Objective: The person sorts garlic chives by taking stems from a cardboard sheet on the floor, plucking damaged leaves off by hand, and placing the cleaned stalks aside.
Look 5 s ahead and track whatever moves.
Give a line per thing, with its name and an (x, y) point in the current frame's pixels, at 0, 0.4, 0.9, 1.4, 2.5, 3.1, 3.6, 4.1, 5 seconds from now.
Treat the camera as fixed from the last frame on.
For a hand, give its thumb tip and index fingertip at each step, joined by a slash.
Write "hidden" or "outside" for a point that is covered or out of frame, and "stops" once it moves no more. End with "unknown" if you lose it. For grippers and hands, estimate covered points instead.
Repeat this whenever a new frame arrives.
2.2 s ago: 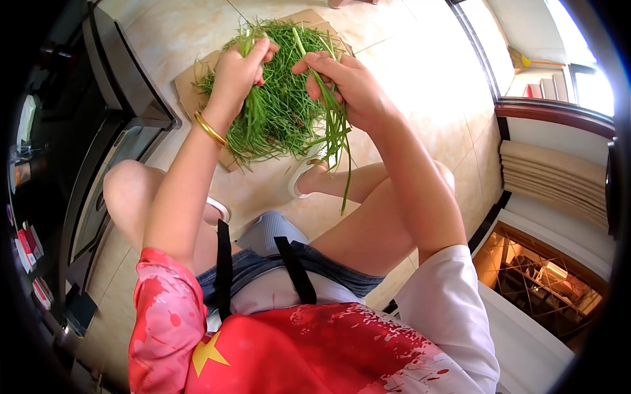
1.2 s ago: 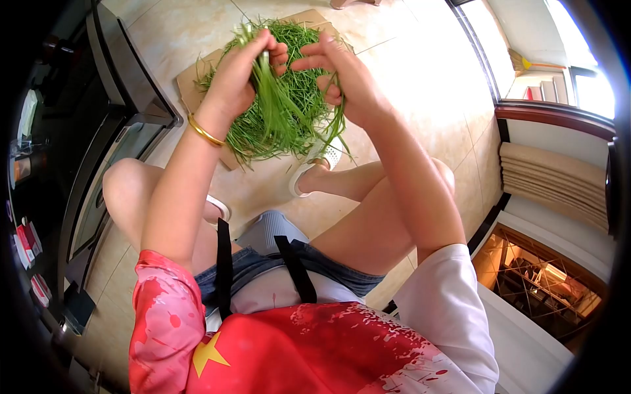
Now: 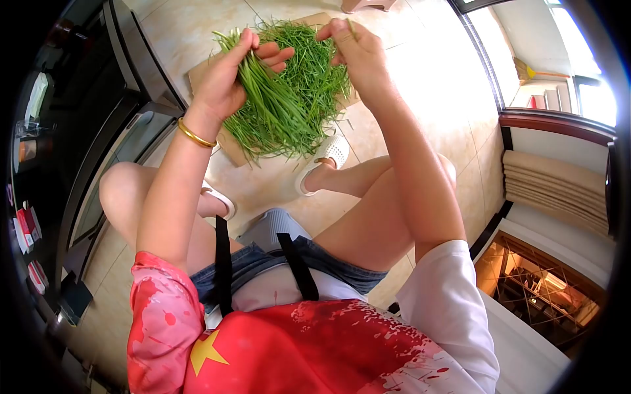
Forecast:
neat bunch of garlic chives: (262, 91) (276, 108) (249, 114) (266, 101) (243, 95) (224, 96) (221, 98) (215, 104) (198, 103)
left hand: (242, 30)/(254, 45) (272, 46)/(294, 56) (253, 37)/(267, 46) (291, 55)/(286, 70) (198, 23)/(208, 47) (172, 19)/(167, 43) (168, 17)/(163, 43) (151, 18)/(148, 45) (132, 22)/(129, 47)
right hand: (334, 24)/(322, 40) (296, 40)/(295, 48) (299, 43)/(280, 38) (280, 48)/(261, 59) (311, 63)/(294, 76) (303, 83)/(297, 76) (291, 105)/(280, 101) (312, 92)/(295, 88) (296, 140)/(286, 134)

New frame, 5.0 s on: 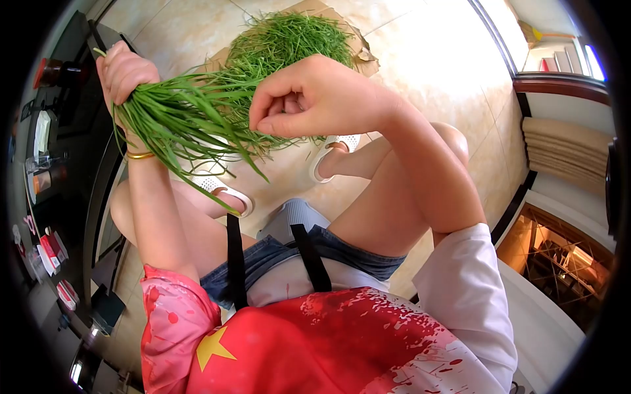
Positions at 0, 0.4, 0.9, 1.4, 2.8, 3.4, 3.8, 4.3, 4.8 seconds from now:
neat bunch of garlic chives: (179, 111) (188, 90) (190, 84) (192, 77) (189, 75) (190, 97) (197, 100) stops
left hand: (102, 56)/(106, 78) (119, 49)/(122, 69) (120, 52)/(122, 69) (120, 60)/(123, 78) (120, 66)/(123, 83) (116, 50)/(118, 70) (127, 43)/(128, 64) (130, 43)/(130, 64) (135, 43)/(134, 64)
right hand: (269, 131)/(261, 126) (236, 146)/(226, 125) (258, 105)/(240, 111) (301, 61)/(300, 65) (305, 24)/(307, 13) (236, 104)/(236, 85) (241, 68)/(241, 74) (247, 89)/(240, 84) (247, 89)/(237, 85)

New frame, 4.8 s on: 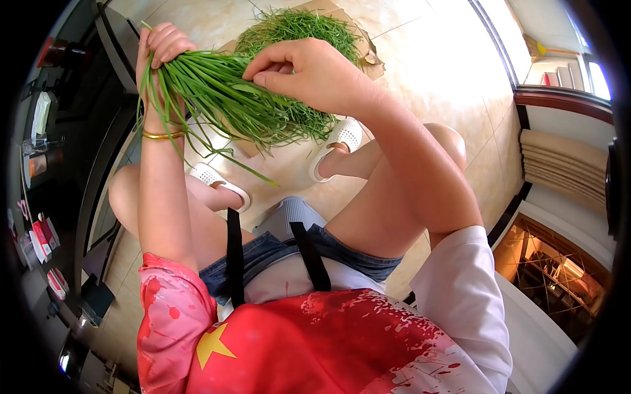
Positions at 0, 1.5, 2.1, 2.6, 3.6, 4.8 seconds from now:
neat bunch of garlic chives: (212, 87) (210, 84) (201, 81) (206, 79) (238, 98) (181, 115)
left hand: (149, 25)/(147, 46) (142, 25)/(144, 44) (123, 27)/(127, 49) (138, 27)/(141, 48) (202, 43)/(207, 54) (136, 53)/(139, 70)
right hand: (264, 81)/(253, 77) (274, 93)/(262, 63) (337, 42)/(330, 25) (282, 57)/(280, 57) (238, 136)/(243, 104) (268, 109)/(250, 121)

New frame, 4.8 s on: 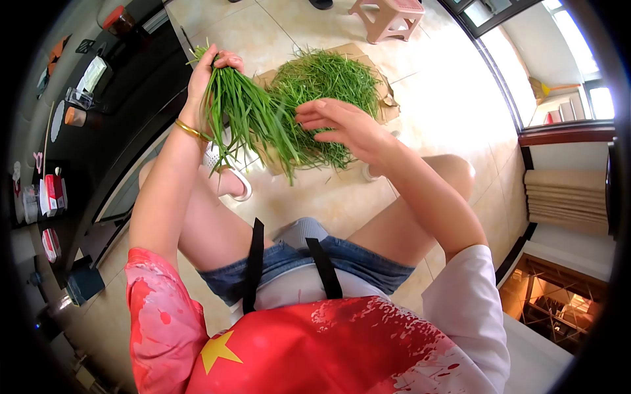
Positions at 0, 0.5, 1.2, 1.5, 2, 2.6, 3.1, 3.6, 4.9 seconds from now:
neat bunch of garlic chives: (240, 103) (248, 73) (222, 57) (195, 74) (132, 93) (120, 96) (111, 104) (110, 107) (130, 92)
left hand: (217, 43)/(217, 57) (229, 26)/(228, 38) (195, 13)/(201, 22) (170, 32)/(179, 39) (148, 56)/(142, 59) (129, 74)/(117, 72) (120, 83)/(110, 81) (118, 85)/(113, 81) (146, 63)/(126, 64)
right hand: (319, 101)/(300, 113) (302, 102)/(305, 119) (386, 70)/(392, 58) (357, 93)/(357, 93) (320, 135)/(325, 133) (337, 86)/(358, 73) (369, 78)/(368, 79) (360, 78)/(362, 72) (339, 76)/(341, 70)

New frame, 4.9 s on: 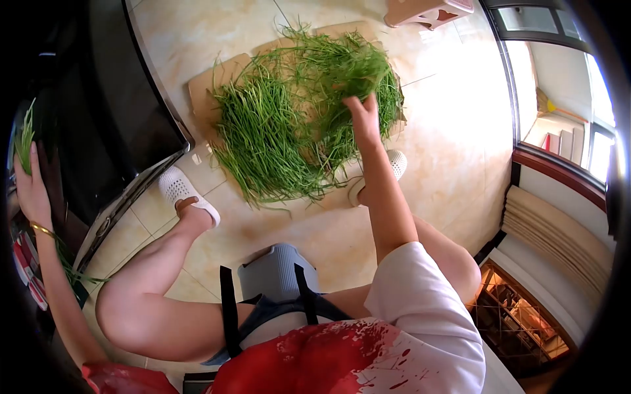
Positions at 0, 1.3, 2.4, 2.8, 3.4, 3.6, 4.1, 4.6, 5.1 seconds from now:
neat bunch of garlic chives: (36, 202) (30, 223) stops
thick untidy bunch of garlic chives: (353, 81) (489, 183) (447, 207) (436, 220) (395, 221) (374, 210) (372, 227) (362, 225) (367, 219)
small handful of garlic chive stalks: hidden hidden hidden (508, 150) (510, 158) (507, 146) (517, 146) (527, 146) (489, 203)
right hand: (348, 97)/(352, 83) (498, 177)/(492, 145) (514, 179)/(508, 119) (536, 157)/(532, 122) (532, 158)/(535, 142) (534, 149)/(537, 134) (489, 171)/(453, 166) (569, 161)/(563, 146) (507, 178)/(477, 157)

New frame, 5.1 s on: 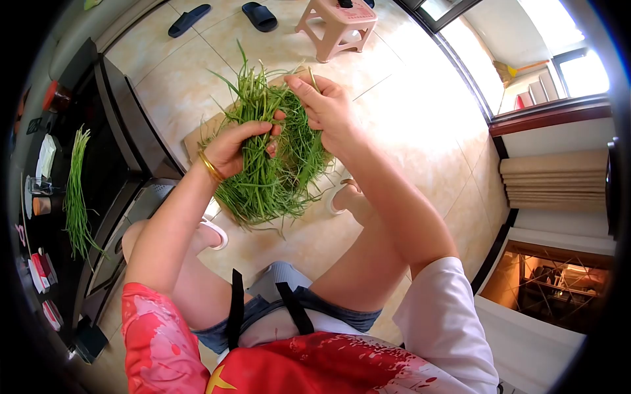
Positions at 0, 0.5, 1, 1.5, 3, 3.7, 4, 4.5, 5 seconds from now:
small handful of garlic chive stalks: (319, 103) (356, 98) (322, 105) (374, 98) hidden (309, 102) (320, 93) (359, 88) (301, 99)
left hand: (267, 124)/(280, 116) (253, 126)/(271, 117) (263, 128)/(280, 119) (258, 128)/(276, 118) (254, 119)/(273, 109) (256, 118)/(269, 116) (260, 118)/(272, 115) (254, 114)/(265, 113) (268, 124)/(278, 122)
right hand: (296, 81)/(293, 87) (347, 68)/(347, 75) (315, 66)/(300, 77) (354, 61)/(366, 53) (287, 92)/(286, 102) (274, 89)/(285, 93) (290, 72)/(297, 83) (403, 35)/(371, 37) (268, 86)/(272, 89)

